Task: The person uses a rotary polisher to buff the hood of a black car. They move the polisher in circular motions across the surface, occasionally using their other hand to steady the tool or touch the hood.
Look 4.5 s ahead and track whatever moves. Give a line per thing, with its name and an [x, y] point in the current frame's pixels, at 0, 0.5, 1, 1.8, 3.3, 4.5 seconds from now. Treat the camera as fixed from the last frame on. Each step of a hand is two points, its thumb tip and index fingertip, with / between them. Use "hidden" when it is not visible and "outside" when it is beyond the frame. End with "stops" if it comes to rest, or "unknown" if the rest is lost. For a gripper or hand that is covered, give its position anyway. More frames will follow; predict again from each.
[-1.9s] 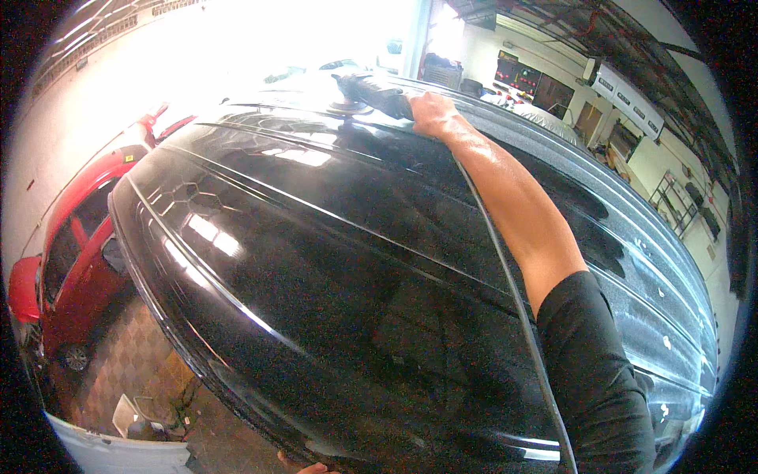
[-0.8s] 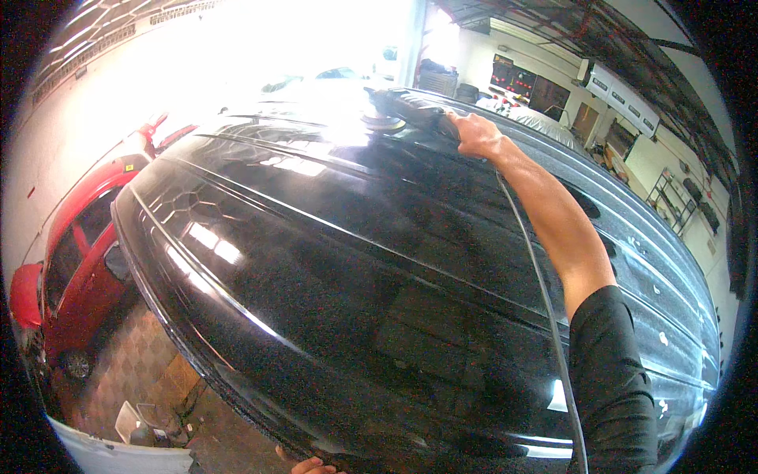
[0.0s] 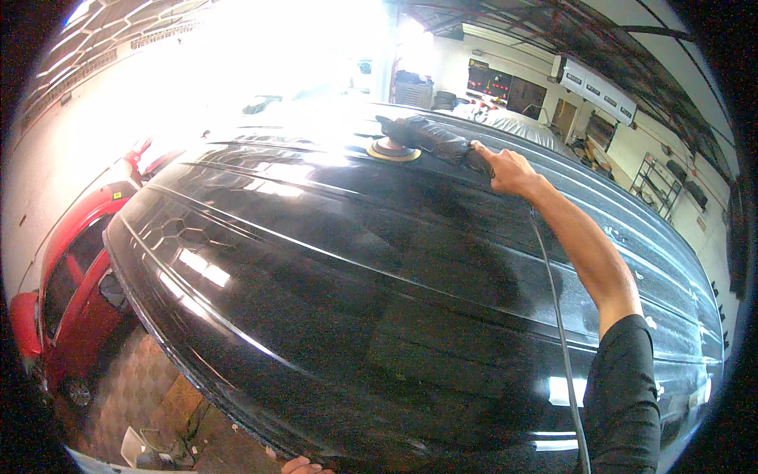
black corded rotary polisher: [432, 139] [443, 139] [386, 130] [407, 133] [487, 155] [403, 127]
left hand: [334, 471]/[328, 472] [338, 471]/[328, 471] outside outside [298, 452]/[295, 453] outside
right hand: [499, 177]/[475, 140] [512, 176]/[487, 141] [438, 160]/[418, 123] [464, 171]/[444, 131] [543, 205]/[526, 162] [456, 144]/[434, 118]

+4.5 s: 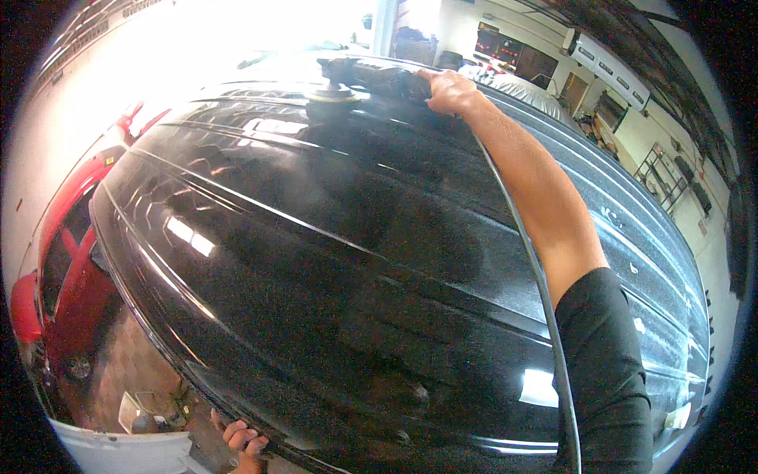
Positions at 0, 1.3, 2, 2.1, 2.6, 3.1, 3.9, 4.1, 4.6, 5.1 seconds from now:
black corded rotary polisher: [379, 79] [422, 92] [463, 98] [466, 98] [470, 99] [504, 111] [535, 132] [543, 134] [566, 151] [601, 166]
left hand: [251, 440]/[248, 437] [261, 424]/[260, 429] [247, 416]/[247, 422] [247, 414]/[246, 420] [249, 413]/[247, 420] [242, 408]/[239, 411] [255, 411]/[240, 413] [248, 407]/[235, 409] stops
right hand: [437, 99]/[415, 70] [486, 128]/[475, 103] [527, 133]/[523, 115] [529, 131]/[526, 116] [526, 134]/[526, 125] [557, 148]/[558, 140] [586, 172]/[587, 163] [590, 175]/[592, 167] [608, 193]/[613, 183] [642, 204]/[642, 199]

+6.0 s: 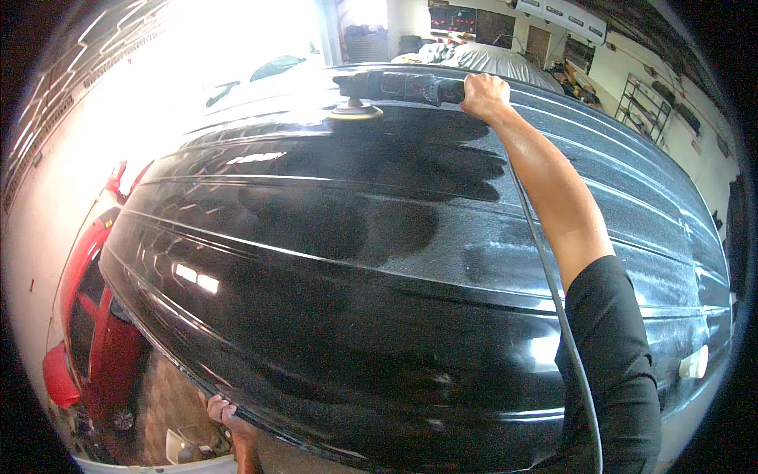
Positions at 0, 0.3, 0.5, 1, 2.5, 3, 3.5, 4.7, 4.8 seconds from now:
black corded rotary polisher: [404, 88] [388, 85] [417, 81] [507, 97] [448, 110] [513, 89] [433, 82] [500, 93] [493, 96]
left hand: [241, 405]/[232, 408] [235, 405]/[227, 410] [232, 403]/[226, 407] [236, 400]/[225, 401] [500, 99]/[462, 132] [548, 79]/[519, 109] [478, 76]/[435, 108] [540, 81]/[510, 114] [541, 85]/[510, 117]
right hand: [472, 103]/[477, 94] [459, 96]/[463, 89] [485, 93]/[489, 86] [579, 117]/[582, 112] [516, 136]/[510, 102] [568, 101]/[555, 92] [499, 91]/[482, 82] [562, 99]/[550, 85] [563, 107]/[550, 89]

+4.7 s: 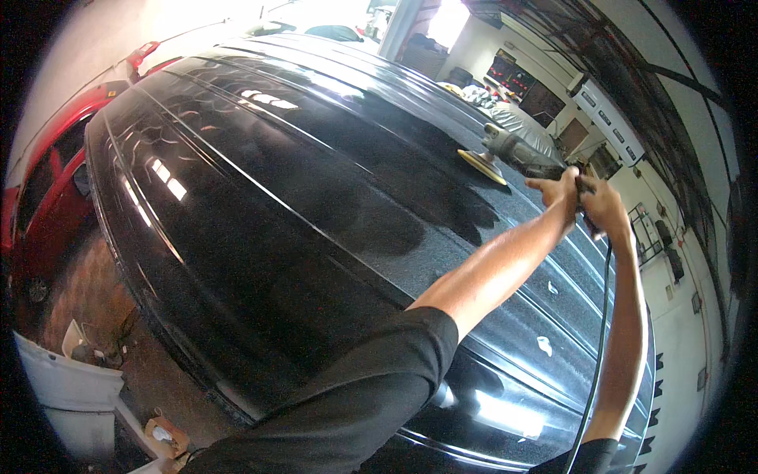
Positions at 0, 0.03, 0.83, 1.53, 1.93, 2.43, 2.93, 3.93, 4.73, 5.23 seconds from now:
black corded rotary polisher: [529, 160] [522, 159] [489, 154] [505, 173] [434, 133] [485, 161] [504, 178] [386, 103] [477, 153] [591, 263]
left hand: [568, 168]/[526, 181] [567, 172]/[525, 184] [528, 190]/[496, 191] [538, 209]/[516, 207] [473, 155]/[446, 158] [523, 193]/[491, 189] [535, 209]/[509, 207] [413, 111]/[412, 117] [486, 175]/[482, 188] [599, 281]/[591, 298]
right hand: [580, 192]/[575, 175] [577, 198]/[574, 179] [524, 228]/[528, 198] [532, 243]/[539, 213] [471, 195]/[474, 159] [516, 230]/[524, 199] [523, 242]/[531, 219] [407, 147]/[418, 128] [461, 213]/[477, 192] [577, 312]/[588, 296]

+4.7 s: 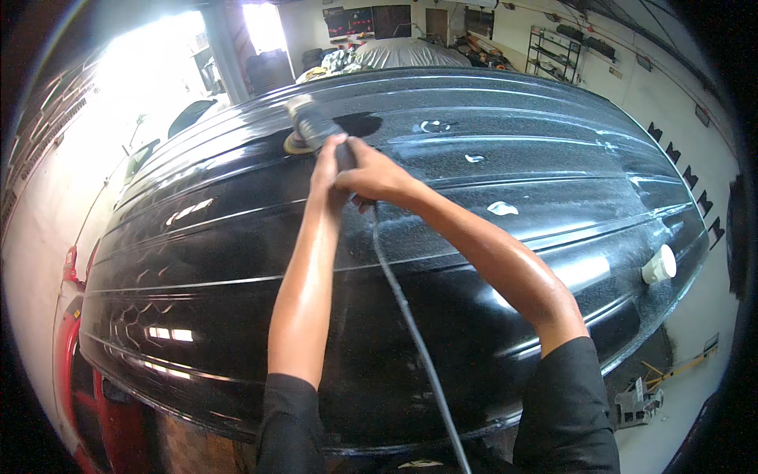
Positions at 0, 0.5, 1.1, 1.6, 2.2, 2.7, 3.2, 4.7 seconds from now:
black corded rotary polisher: [320, 128] [488, 117] [554, 119] [485, 103] [375, 102] [457, 82] [408, 81] [340, 77]
left hand: [341, 136]/[351, 145] [508, 124]/[517, 142] [569, 140]/[540, 126] [503, 113]/[471, 113] [417, 95]/[371, 103] [490, 70]/[468, 85] [446, 55]/[413, 73] [384, 49]/[397, 49]
right hand: [341, 180]/[348, 152] [509, 165]/[514, 142] [568, 160]/[572, 142] [520, 138]/[516, 119] [438, 102]/[419, 95] [519, 70]/[506, 71] [476, 68]/[475, 71] [379, 58]/[383, 65]

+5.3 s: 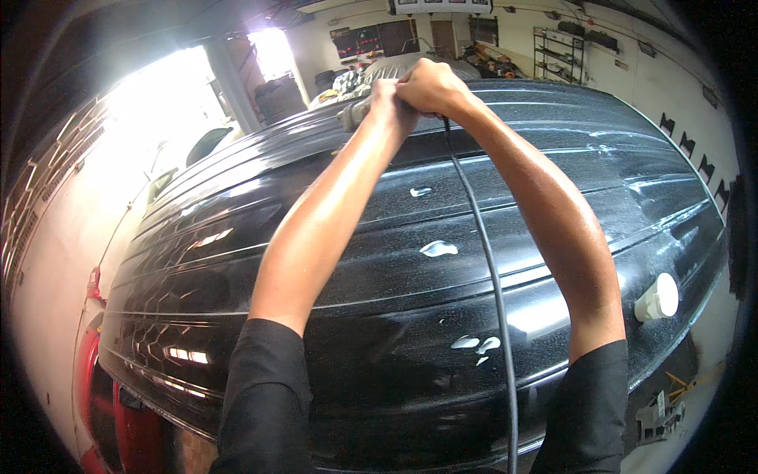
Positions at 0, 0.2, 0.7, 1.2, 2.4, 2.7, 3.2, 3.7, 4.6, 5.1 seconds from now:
black corded rotary polisher: [361, 111] [416, 106] [479, 106] [396, 109] [442, 97] [417, 99] [375, 104] [402, 99] [331, 128] [402, 128]
left hand: [405, 72]/[429, 74] [456, 69]/[478, 72] [512, 81]/[530, 79] [443, 68]/[465, 73] [494, 74]/[496, 69] [502, 75]/[508, 75] [418, 71]/[436, 76] [449, 67]/[466, 70] [373, 99]/[386, 98] [452, 118]/[411, 130]
right hand: [401, 87]/[406, 84] [456, 83]/[460, 79] [516, 94]/[519, 91] [443, 77]/[448, 82] [479, 66]/[486, 65] [483, 72]/[492, 67] [431, 79]/[426, 79] [447, 76]/[455, 74] [381, 106]/[380, 103] [463, 139]/[462, 126]

